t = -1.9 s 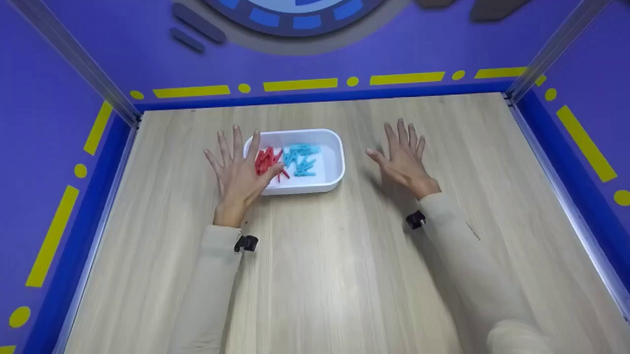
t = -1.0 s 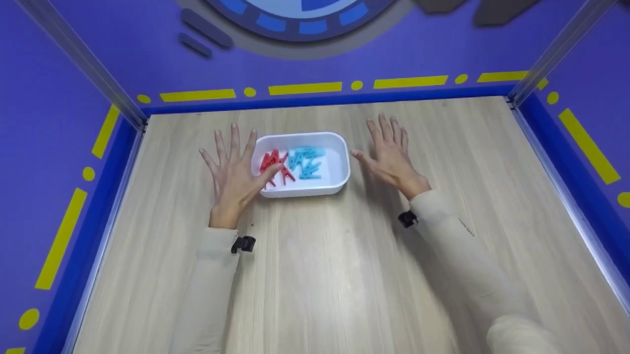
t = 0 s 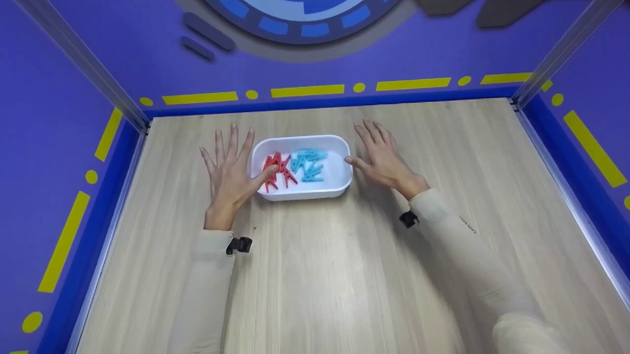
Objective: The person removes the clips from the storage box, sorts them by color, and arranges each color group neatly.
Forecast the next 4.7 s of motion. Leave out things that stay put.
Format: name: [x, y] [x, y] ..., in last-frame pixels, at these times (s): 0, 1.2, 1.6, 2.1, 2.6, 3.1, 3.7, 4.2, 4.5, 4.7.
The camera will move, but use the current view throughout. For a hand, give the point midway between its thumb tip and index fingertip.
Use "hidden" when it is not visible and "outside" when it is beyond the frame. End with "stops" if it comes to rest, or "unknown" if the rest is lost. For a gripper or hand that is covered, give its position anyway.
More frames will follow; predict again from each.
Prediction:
left hand: [269, 152] [259, 155] [261, 164] [260, 170] stops
right hand: [355, 146] [339, 146] [337, 154] [334, 157] [324, 159] [325, 158] [321, 160] [323, 161] [319, 164] [317, 164]

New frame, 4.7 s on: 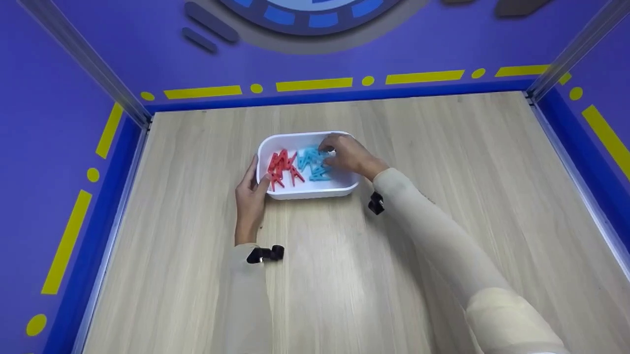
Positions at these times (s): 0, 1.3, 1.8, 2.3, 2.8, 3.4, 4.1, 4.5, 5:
light blue clothespin: [322, 154] [344, 134] [363, 129] [378, 132] [380, 137] [380, 143] stops
right hand: [325, 161] [350, 143] [369, 137] [383, 140] [384, 145] [384, 150] [383, 150] [382, 144] [369, 138]

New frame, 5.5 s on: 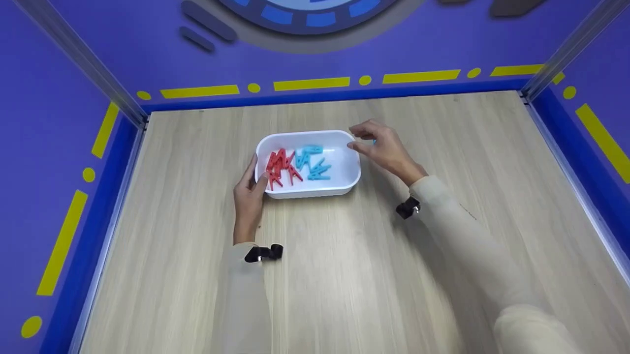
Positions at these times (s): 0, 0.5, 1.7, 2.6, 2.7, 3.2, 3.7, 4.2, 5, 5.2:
light blue clothespin: [319, 176] [319, 176] [319, 176] [318, 177] [318, 176] [319, 177] [321, 168] [331, 151] [356, 135] [362, 136]
right hand: [352, 143] [336, 157] [324, 176] [326, 180] [326, 180] [326, 182] [326, 172] [337, 158] [364, 145] [369, 145]

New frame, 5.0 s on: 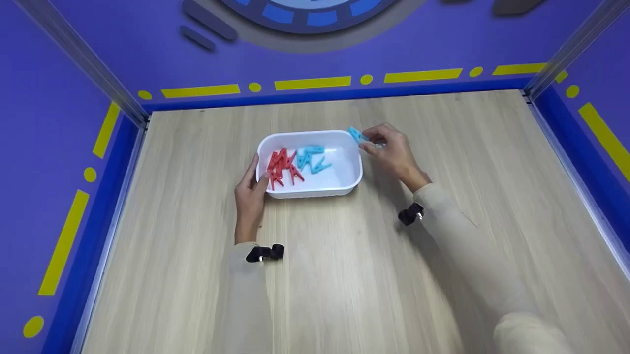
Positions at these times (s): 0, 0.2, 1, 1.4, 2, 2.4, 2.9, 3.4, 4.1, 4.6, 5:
light blue clothespin: [357, 135] [363, 136] [387, 131] [396, 132] [403, 135] stops
right hand: [366, 145] [371, 145] [391, 140] [400, 141] [407, 143] [407, 144] [405, 146] [405, 146] [407, 143] [395, 132] [380, 132]

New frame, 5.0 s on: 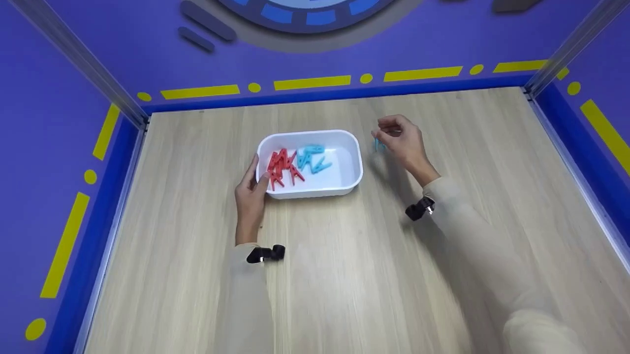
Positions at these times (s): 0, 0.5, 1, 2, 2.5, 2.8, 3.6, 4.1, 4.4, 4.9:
light blue clothespin: [320, 166] [320, 166] [320, 166] [320, 166] [320, 166] [320, 166] [321, 168] [325, 163] [329, 157] [349, 142]
right hand: [380, 132] [360, 139] [344, 153] [329, 160] [328, 163] [327, 165] [328, 168] [334, 166] [339, 163] [359, 150]

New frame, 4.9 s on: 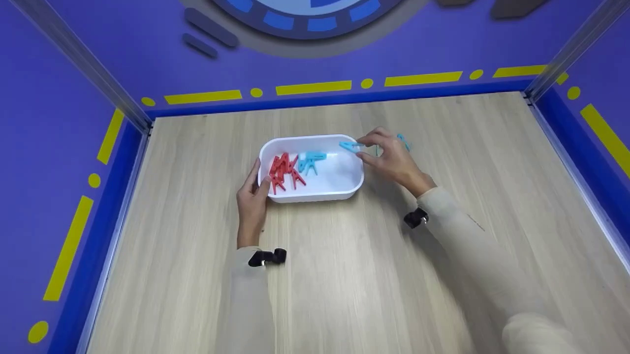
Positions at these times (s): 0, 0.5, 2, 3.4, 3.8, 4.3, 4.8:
light blue clothespin: [350, 147] [374, 143] [425, 135] [422, 139] stops
right hand: [360, 154] [382, 150] [432, 143] stops

